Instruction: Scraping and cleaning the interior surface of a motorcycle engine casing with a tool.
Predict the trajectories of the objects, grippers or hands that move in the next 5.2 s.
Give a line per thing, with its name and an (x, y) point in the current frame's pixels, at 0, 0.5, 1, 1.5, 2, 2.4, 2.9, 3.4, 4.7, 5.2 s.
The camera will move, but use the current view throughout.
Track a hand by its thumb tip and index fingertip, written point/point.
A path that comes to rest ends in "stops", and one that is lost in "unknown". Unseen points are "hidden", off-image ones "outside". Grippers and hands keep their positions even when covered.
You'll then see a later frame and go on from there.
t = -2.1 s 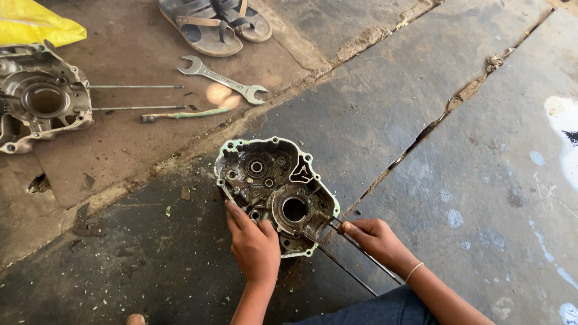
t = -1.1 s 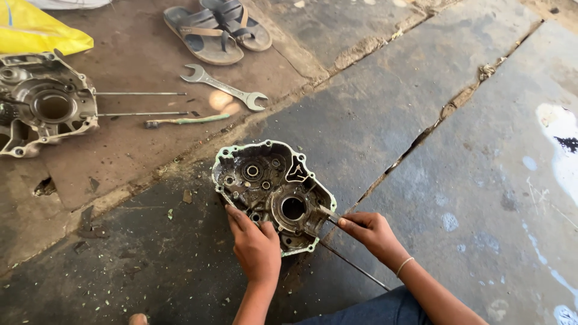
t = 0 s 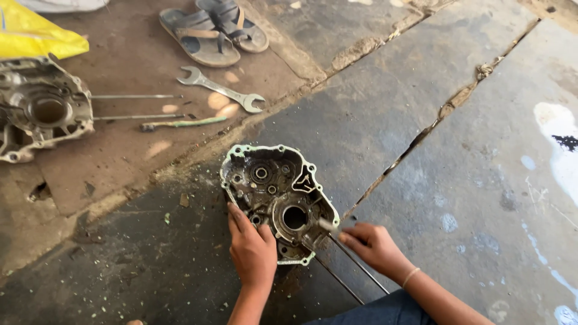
flat dark metal scraper blade: (336, 231) (343, 226) (341, 228) (337, 229) (335, 233) (341, 220) (341, 220) (341, 219) hidden hidden
right hand: (344, 236)/(345, 231) (349, 234)/(350, 234) (341, 239)/(354, 241) (338, 241)/(349, 241) (338, 240)/(348, 240) (342, 230)/(352, 230) stops

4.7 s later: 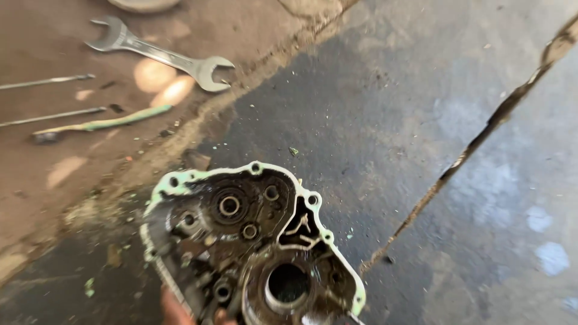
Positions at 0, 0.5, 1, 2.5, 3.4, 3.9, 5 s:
engine casing half with green gasket residue: hidden hidden (254, 255) (246, 272) (249, 265) (249, 265) (253, 259)
flat dark metal scraper blade: hidden hidden (357, 275) (340, 278) (348, 249) (330, 283) (333, 262)

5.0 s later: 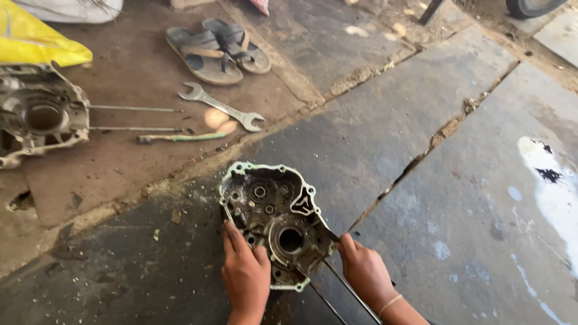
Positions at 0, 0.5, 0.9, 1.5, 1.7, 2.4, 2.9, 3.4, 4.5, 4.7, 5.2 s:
flat dark metal scraper blade: (336, 239) (333, 240) (331, 247) (336, 242) (332, 248) (338, 232) (331, 238) (329, 232) (330, 230) (330, 226) (333, 225)
right hand: (336, 248)/(343, 246) (335, 249)/(341, 245) (334, 251)/(341, 249) (337, 249)/(344, 246) (337, 253)/(341, 248) (341, 241)/(352, 243) (330, 245)/(340, 245) (329, 240)/(339, 240) (331, 236)/(341, 237) stops

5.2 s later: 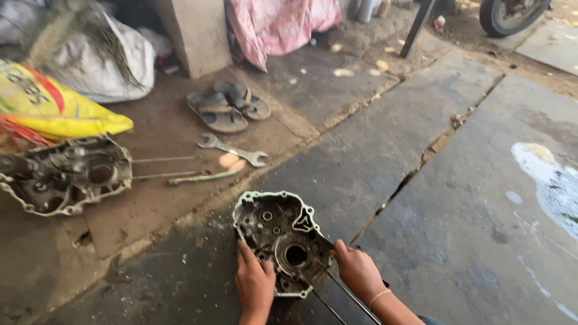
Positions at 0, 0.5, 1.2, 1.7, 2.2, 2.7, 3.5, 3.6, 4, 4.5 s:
flat dark metal scraper blade: (331, 246) (334, 252) (335, 249) (335, 256) (332, 260) (335, 253) (343, 250) (336, 252) (312, 276) hidden
left hand: (265, 260)/(238, 243) (265, 262)/(237, 242) (264, 264)/(239, 245) (266, 265)/(238, 245) (264, 265)/(237, 245) (264, 266)/(238, 246) (240, 238)/(226, 239) (255, 252)/(235, 245) (257, 265)/(242, 259) (257, 264)/(245, 271)
right hand: (333, 256)/(341, 256) (335, 259)/(342, 255) (337, 258)/(345, 256) (337, 265)/(343, 260) (335, 266)/(341, 261) (336, 262)/(343, 263) (343, 262)/(349, 259) (338, 264)/(342, 258) (312, 292)/(305, 281) (288, 291)/(273, 285)

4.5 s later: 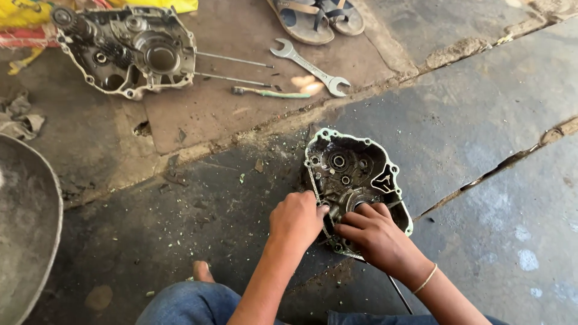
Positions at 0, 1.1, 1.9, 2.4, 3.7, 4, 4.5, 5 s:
left hand: (325, 206)/(310, 209) (319, 209)/(309, 207) stops
right hand: (354, 245)/(340, 233) (350, 245)/(340, 236) (360, 252)/(348, 245) (359, 253)/(335, 239) (358, 251)/(343, 240) (361, 252)/(344, 242) (356, 249)/(343, 237) (361, 250)/(349, 240)

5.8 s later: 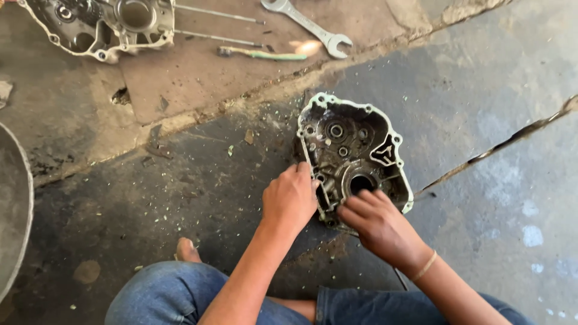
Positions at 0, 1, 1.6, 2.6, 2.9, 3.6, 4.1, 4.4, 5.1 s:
engine casing half with green gasket residue: (353, 167) (352, 167) (353, 168) (352, 163) (354, 166) (336, 161) (335, 158) (330, 155) (321, 157)
flat dark metal scraper blade: (397, 203) (397, 201) (401, 203) (364, 219) (369, 214) (401, 219) (380, 220) (378, 216) (380, 210)
left hand: (315, 181)/(303, 177) (316, 181)/(304, 178) (316, 181)/(305, 179) (317, 172)/(302, 167) (291, 171)/(283, 162) (302, 168)/(275, 160) (289, 137)/(252, 127) (274, 136)/(256, 133) (257, 170)/(236, 158)
right hand: (356, 223)/(340, 211) (356, 223)/(342, 211) (361, 224)/(345, 212) (362, 226)/(364, 218) (368, 223)/(369, 215) (396, 223)/(394, 216) (380, 221)/(384, 219) (377, 221)/(381, 217) (378, 217)/(385, 217)

